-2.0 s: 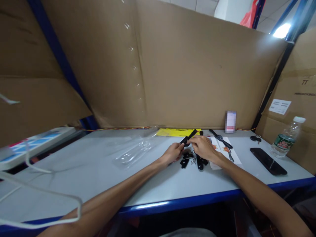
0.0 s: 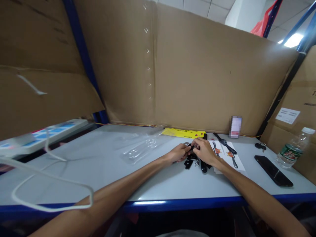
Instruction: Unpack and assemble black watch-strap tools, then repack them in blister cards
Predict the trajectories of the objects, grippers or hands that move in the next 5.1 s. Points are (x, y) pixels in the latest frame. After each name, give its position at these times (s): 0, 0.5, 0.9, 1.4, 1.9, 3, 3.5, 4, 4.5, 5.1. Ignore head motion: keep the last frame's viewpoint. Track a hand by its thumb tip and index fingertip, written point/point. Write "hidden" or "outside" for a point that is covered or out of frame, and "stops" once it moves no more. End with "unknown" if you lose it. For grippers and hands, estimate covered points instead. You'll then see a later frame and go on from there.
black two-handled tool with fitted cap: (191, 146) (191, 146) (191, 145) (191, 146) (191, 146) (190, 146) (191, 141) (193, 136) (194, 146) (193, 146)
left hand: (194, 145)/(189, 153) (195, 145)/(189, 153) (193, 145)/(189, 153) (194, 145)/(188, 153) (194, 145)/(188, 153) (194, 145)/(188, 153) (192, 144)/(186, 151) (191, 140)/(187, 148) (190, 148)/(188, 149) (189, 149)/(189, 149)
right hand: (196, 148)/(192, 147) (197, 148)/(193, 147) (193, 147)/(192, 145) (195, 148)/(192, 147) (197, 147)/(191, 145) (195, 149)/(192, 148) (195, 151)/(193, 150) (206, 135)/(204, 130) (203, 141)/(202, 141) (202, 145)/(201, 146)

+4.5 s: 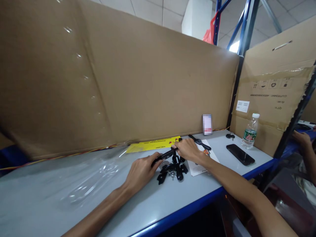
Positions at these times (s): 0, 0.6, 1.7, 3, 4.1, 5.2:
left hand: (161, 160)/(161, 161) (161, 160)/(163, 160) (159, 157)/(155, 161) (162, 157)/(156, 163) (153, 149)/(154, 151) (155, 149)/(156, 151)
right hand: (176, 147)/(175, 147) (176, 151)/(176, 153) (174, 149)/(171, 149) (175, 154)/(174, 153) (175, 151)/(174, 152) (177, 149)/(175, 147)

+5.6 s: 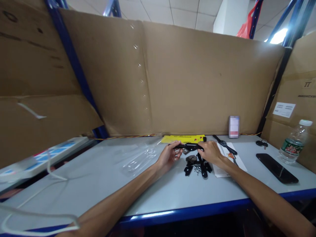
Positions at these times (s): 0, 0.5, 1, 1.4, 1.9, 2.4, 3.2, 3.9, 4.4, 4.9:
black two-handled tool with fitted cap: (190, 146) (191, 146) (191, 146) (192, 146) (192, 146) (192, 146) (211, 130) (234, 139) (236, 145) (232, 143)
left hand: (182, 141)/(182, 144) (183, 143)/(183, 145) (183, 144)/(183, 145) (183, 144)/(182, 145) (183, 145)/(183, 145) (183, 144)/(183, 145) (179, 138)/(183, 141) (184, 142)/(184, 145) (185, 149)/(186, 148) (186, 150)/(187, 150)
right hand: (200, 148)/(198, 148) (201, 147)/(199, 147) (200, 147)/(199, 146) (200, 146)/(198, 146) (200, 146)/(198, 147) (200, 146)/(198, 147) (216, 135)/(216, 137) (238, 144)/(239, 144) (237, 148)/(237, 145) (223, 144)/(226, 142)

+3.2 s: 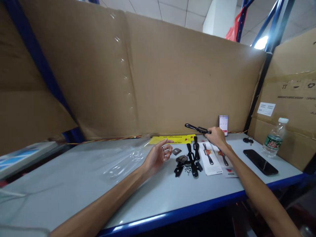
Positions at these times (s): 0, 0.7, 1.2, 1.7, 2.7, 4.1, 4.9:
black two-handled tool with fitted cap: (201, 130) (224, 138) (225, 143) (222, 141) (224, 141) (224, 142) (218, 143)
black two-handled slotted tool body: (214, 142) (214, 142) (214, 142) (214, 142) (214, 142) (214, 142) (195, 137)
left hand: (169, 139)/(173, 142) (174, 143)/(174, 145) (175, 150)/(176, 148) (176, 150)/(177, 151) (177, 152)/(179, 155) (174, 155)/(179, 151) (175, 147)/(177, 142)
right hand: (207, 134)/(207, 136) (228, 142)/(228, 142) (227, 146)/(227, 143) (214, 143)/(216, 141) (213, 143)/(214, 142) (212, 144)/(215, 142) (196, 138)/(198, 136)

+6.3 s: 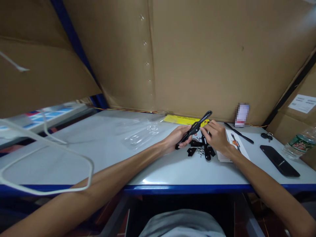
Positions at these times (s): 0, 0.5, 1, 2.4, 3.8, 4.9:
black two-handled slotted tool body: (195, 128) (197, 128) (196, 129) (187, 121) (185, 126) (179, 122)
left hand: (193, 125)/(196, 134) (195, 125)/(193, 133) (195, 126)/(193, 135) (187, 121)/(189, 126) (186, 127)/(188, 131) (178, 122)/(184, 124)
right hand: (201, 128)/(201, 132) (196, 131)/(201, 136) (197, 133)/(199, 137) (209, 127)/(206, 126) (201, 143)/(197, 143) (204, 134)/(203, 135)

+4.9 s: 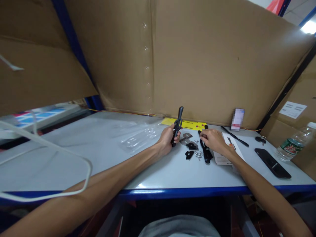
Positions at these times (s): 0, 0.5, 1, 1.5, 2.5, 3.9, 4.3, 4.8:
black two-handled slotted tool body: (177, 125) (175, 121) (180, 125) (185, 127) (191, 130) (184, 128) stops
flat steel blade: (185, 141) (183, 135) (194, 129) (198, 133) (193, 129) (185, 128) stops
small black cap plate: (192, 145) (192, 145) (192, 145) (192, 145) (192, 145) (192, 145) (193, 145) (199, 131)
left hand: (176, 125)/(181, 128) (171, 121)/(178, 124) (179, 122)/(184, 128) (185, 125)/(185, 132) (194, 130)/(191, 137) (187, 129)/(182, 134) stops
right hand: (202, 137)/(200, 139) (180, 142)/(187, 140) (194, 130)/(195, 130) (192, 131)/(196, 133) (194, 130)/(195, 134) (193, 143)/(191, 140) (192, 147)/(189, 144) (200, 131)/(198, 134)

